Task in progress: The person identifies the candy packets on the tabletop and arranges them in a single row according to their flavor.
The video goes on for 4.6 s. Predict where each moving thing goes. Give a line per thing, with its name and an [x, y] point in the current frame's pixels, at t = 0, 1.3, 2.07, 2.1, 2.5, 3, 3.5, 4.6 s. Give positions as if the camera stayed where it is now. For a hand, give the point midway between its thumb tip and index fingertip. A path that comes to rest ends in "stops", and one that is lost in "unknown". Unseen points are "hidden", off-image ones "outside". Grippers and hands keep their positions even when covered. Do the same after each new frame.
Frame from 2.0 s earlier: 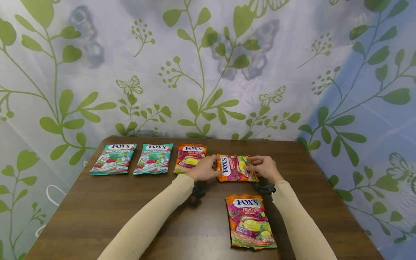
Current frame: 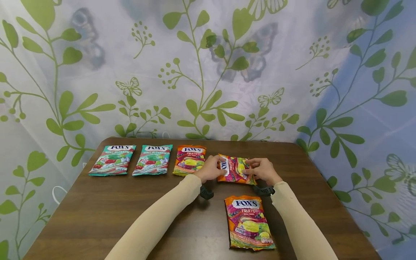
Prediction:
orange Fox's Fruits candy packet: [236, 170] [232, 163] [231, 162] [231, 162] [230, 163] stops
left hand: [229, 167] [231, 154] [234, 154] [234, 154] [233, 157] [233, 156] [235, 156] [238, 177]
right hand: [248, 167] [243, 169] [236, 169] [236, 169] [234, 170] [233, 169] [233, 170] [249, 185]

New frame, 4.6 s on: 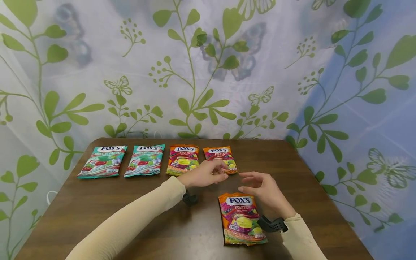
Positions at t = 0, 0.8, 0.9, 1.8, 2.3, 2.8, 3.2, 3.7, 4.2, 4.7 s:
orange Fox's Fruits candy packet: [242, 219] [242, 219] [242, 219] [244, 221] [244, 221] [243, 220] [242, 220] [244, 219] [245, 212] [248, 203]
left hand: [231, 175] [227, 206] [227, 207] [229, 214] [232, 219] [234, 221] [234, 221] [235, 219] [237, 210] [240, 201]
right hand: [242, 183] [258, 203] [259, 204] [257, 211] [257, 214] [257, 215] [257, 215] [257, 214] [259, 208] [261, 199]

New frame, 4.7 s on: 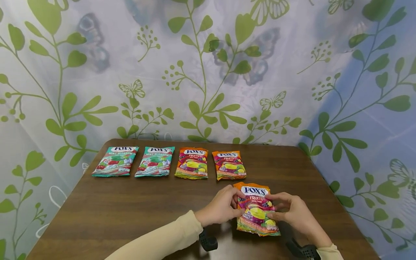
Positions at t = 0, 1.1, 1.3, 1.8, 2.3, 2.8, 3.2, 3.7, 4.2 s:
orange Fox's Fruits candy packet: [256, 209] [260, 184] [261, 181] [261, 171] [260, 167] stops
left hand: [248, 207] [254, 182] [254, 179] [255, 169] [255, 166] [257, 168] [257, 172] [257, 171] [260, 167]
right hand: [270, 207] [274, 184] [274, 180] [273, 171] [272, 166] [274, 166] [275, 165] stops

